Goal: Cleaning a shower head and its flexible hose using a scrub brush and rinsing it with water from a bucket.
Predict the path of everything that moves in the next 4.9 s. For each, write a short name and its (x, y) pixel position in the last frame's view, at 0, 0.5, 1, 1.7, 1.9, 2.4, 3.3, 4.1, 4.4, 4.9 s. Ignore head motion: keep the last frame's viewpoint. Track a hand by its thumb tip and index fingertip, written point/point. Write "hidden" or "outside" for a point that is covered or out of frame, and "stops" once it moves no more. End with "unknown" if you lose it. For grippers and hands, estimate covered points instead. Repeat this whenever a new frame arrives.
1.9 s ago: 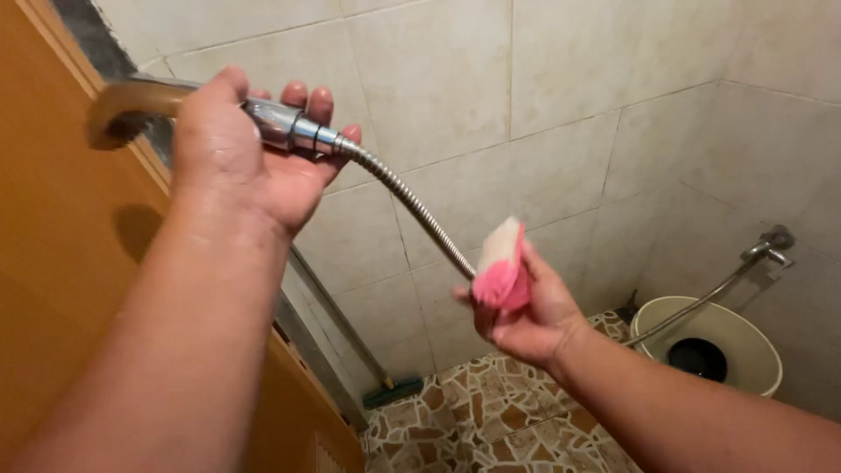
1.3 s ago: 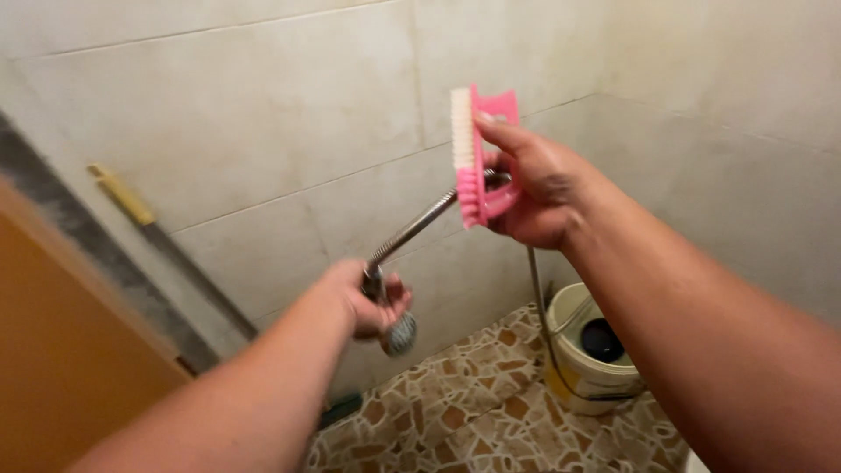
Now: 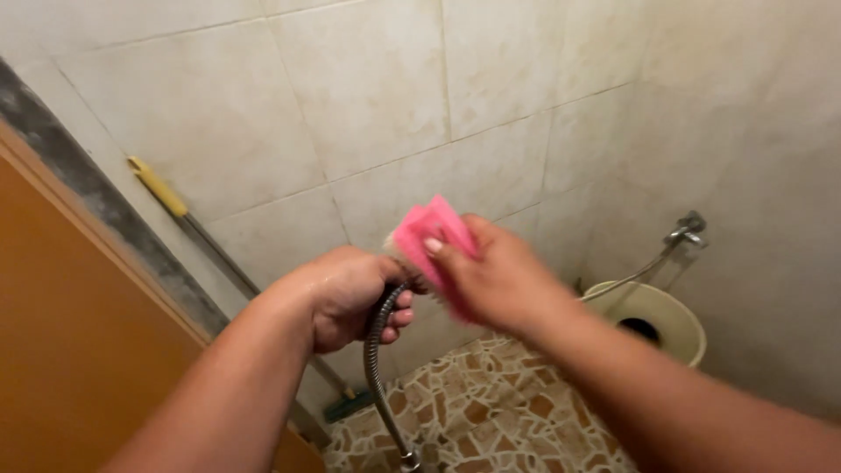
pink scrub brush: (434, 250) (422, 255) (515, 278) (468, 278) (353, 215) (503, 279) (553, 173) (645, 165) (611, 197) (621, 198)
chrome shower head with flexible hose: (388, 414) (355, 391) (311, 414) (296, 414) (316, 422) (357, 397) (489, 301) (569, 302) (534, 302) (537, 293)
left hand: (412, 274)/(420, 292) (357, 236)/(349, 268) (307, 201)/(300, 238) (297, 214)/(296, 252) (318, 209)/(313, 240) (351, 201)/(340, 239) (492, 198)/(527, 248) (556, 153)/(571, 165) (579, 187)/(580, 199) (581, 173)/(573, 180)
right hand: (430, 242)/(434, 241) (406, 233)/(398, 234) (505, 257)/(512, 277) (441, 246)/(444, 255) (352, 183)/(351, 186) (511, 255)/(497, 266) (569, 120)/(529, 147) (634, 142)/(604, 158) (620, 176)/(611, 201) (615, 173)/(597, 170)

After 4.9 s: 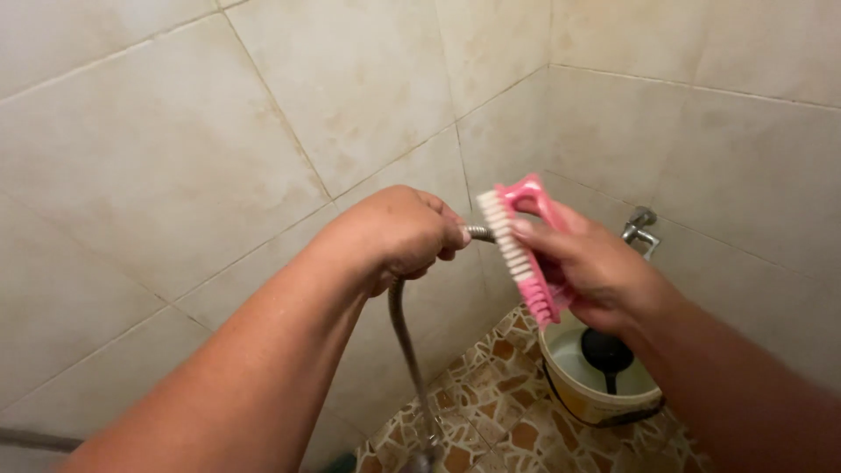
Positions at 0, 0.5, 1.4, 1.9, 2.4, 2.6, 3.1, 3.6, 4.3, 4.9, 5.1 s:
pink scrub brush: (527, 250) (543, 259) (554, 271) (554, 279) (509, 231) (570, 283) (582, 268) (545, 226) (569, 257) (513, 274) (545, 238)
chrome shower head with flexible hose: (428, 427) (525, 397) (422, 367) (505, 303) (568, 308) (547, 327) (502, 319) (536, 328) (547, 303) (451, 335) (463, 340)
left hand: (465, 239)/(458, 248) (474, 207)/(460, 228) (446, 225)/(424, 257) (442, 218)/(420, 240) (462, 158)/(445, 195) (465, 181)/(446, 217) (459, 203)/(446, 242) (453, 196)/(452, 228) (445, 198)/(441, 232) (450, 168)/(446, 200) (452, 173)/(449, 201)
right hand: (512, 225)/(496, 213) (528, 232)/(522, 213) (545, 260)/(543, 263) (541, 266)/(540, 274) (499, 222)/(486, 210) (556, 265)/(552, 271) (581, 294)/(564, 272) (525, 210)/(503, 224) (561, 252)/(560, 252) (522, 249)/(491, 260) (560, 192)/(526, 209)

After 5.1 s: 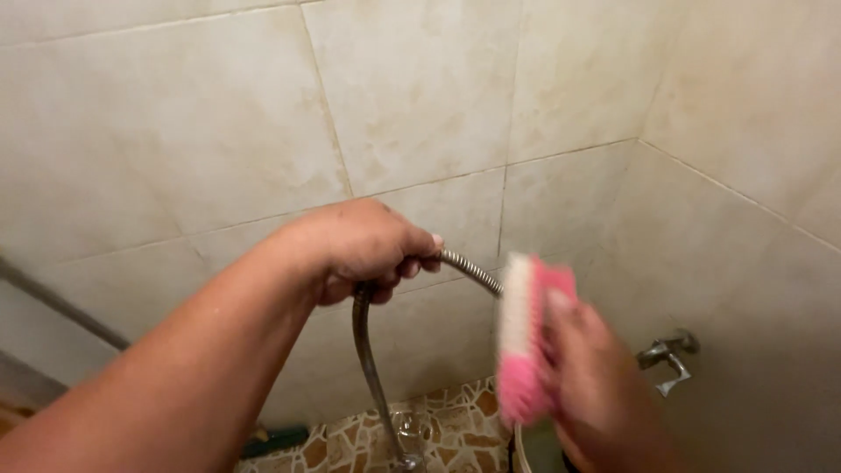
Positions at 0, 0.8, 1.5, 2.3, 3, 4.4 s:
pink scrub brush: (530, 338) (532, 325) (469, 227) (445, 365) (334, 400) (451, 383)
chrome shower head with flexible hose: (386, 420) (404, 435) (405, 362) outside outside outside
left hand: (443, 244)/(433, 270) (456, 245)/(445, 267) (426, 371)/(422, 372) (284, 326)/(278, 351) (270, 377)/(268, 410) (280, 361)/(282, 389)
right hand: (560, 298)/(524, 298) (552, 317)/(539, 314) (480, 200)/(455, 200) (434, 316)/(432, 355) (311, 382)/(315, 341) (436, 354)/(436, 359)

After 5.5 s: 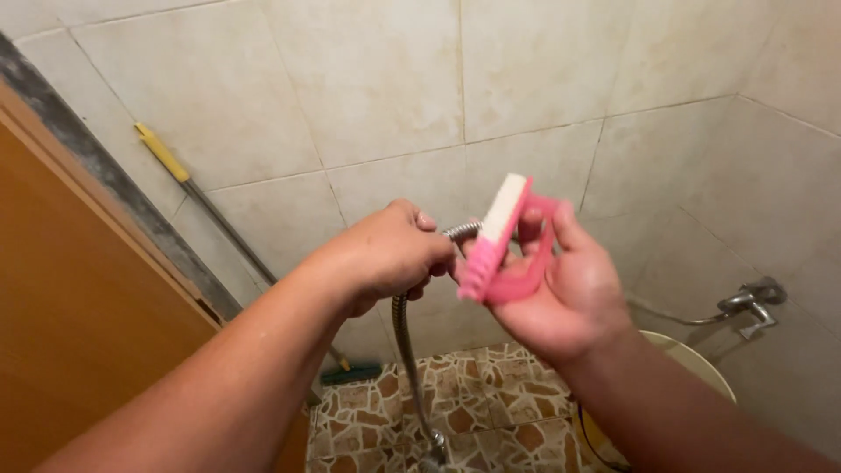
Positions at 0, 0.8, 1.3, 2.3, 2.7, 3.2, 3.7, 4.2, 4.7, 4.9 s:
pink scrub brush: (506, 243) (496, 232) (381, 298) (471, 313) (317, 244) (304, 278) (285, 289) (579, 329) (487, 330) (550, 307)
chrome shower head with flexible hose: (428, 427) (366, 427) (212, 380) (188, 414) (175, 410) (210, 412) (162, 447) (174, 452) (163, 449) (124, 459)
left hand: (450, 254)/(440, 270) (359, 272)/(363, 292) (297, 258)/(302, 287) (243, 205)/(251, 244) (251, 224)/(265, 257) (266, 268)/(283, 290) (240, 270)/(258, 293) (199, 226)/(223, 263) (209, 197)/(236, 240) (173, 204)/(210, 243)
right hand: (569, 207)/(519, 208) (544, 206)/(489, 200) (391, 266)/(390, 268) (451, 271)/(465, 276) (284, 200)/(310, 187) (279, 234)/(291, 217) (255, 239)/(268, 243) (582, 303)/(575, 302) (492, 328)/(482, 324) (543, 306)/(530, 300)

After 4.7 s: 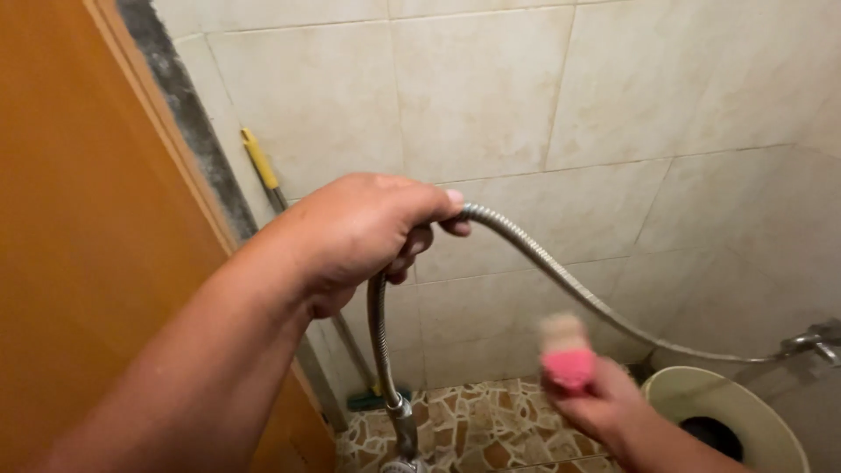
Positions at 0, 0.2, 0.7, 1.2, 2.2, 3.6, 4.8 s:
pink scrub brush: (566, 353) (629, 335) (485, 306) (558, 274) (668, 79) (446, 310) (460, 334)
chrome shower head with flexible hose: (401, 420) (371, 426) (385, 426) (439, 431) (463, 428) (246, 417) (412, 278)
left hand: (453, 197)/(456, 237) (424, 200)/(436, 238) (429, 234)/(430, 264) (493, 232)/(486, 268) (493, 377)/(489, 377) (378, 237)/(365, 264) (396, 150)/(423, 171)
right hand: (572, 352)/(561, 347) (622, 333)/(607, 327) (469, 288)/(444, 303) (583, 238)/(569, 243) (645, 64)/(554, 99) (444, 278)/(450, 293) (449, 301)/(456, 323)

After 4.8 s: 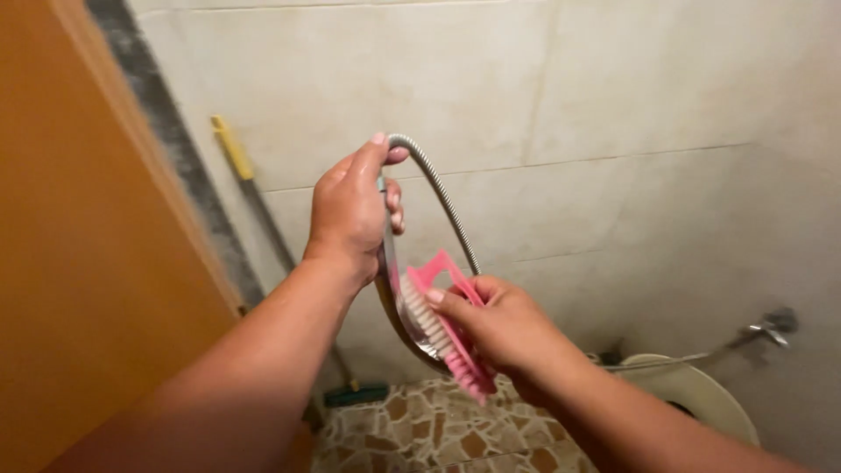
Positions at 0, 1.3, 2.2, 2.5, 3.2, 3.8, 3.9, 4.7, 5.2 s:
pink scrub brush: (444, 325) (468, 281) (461, 138) (487, 135) (491, 54) (469, 106) (477, 98) (479, 86) (436, 97)
chrome shower head with flexible hose: (394, 269) (409, 282) (420, 157) (445, 116) (449, 118) (437, 123) (441, 128) (417, 116) (367, 93)
left hand: (376, 137)/(404, 159) (389, 259)/(389, 259) (410, 143)/(458, 141) (404, 98)/(472, 121) (408, 64)/(459, 66) (399, 83)/(473, 78) (405, 93)/(464, 113) (419, 71)/(440, 100) (359, 61)/(408, 66)
right hand: (433, 292)/(440, 314) (457, 253)/(459, 277) (471, 106)/(461, 122) (500, 110)/(457, 122) outside/(491, 50) (468, 64)/(453, 82) (477, 51)/(457, 74) (460, 50)/(471, 65) (432, 54)/(432, 64)

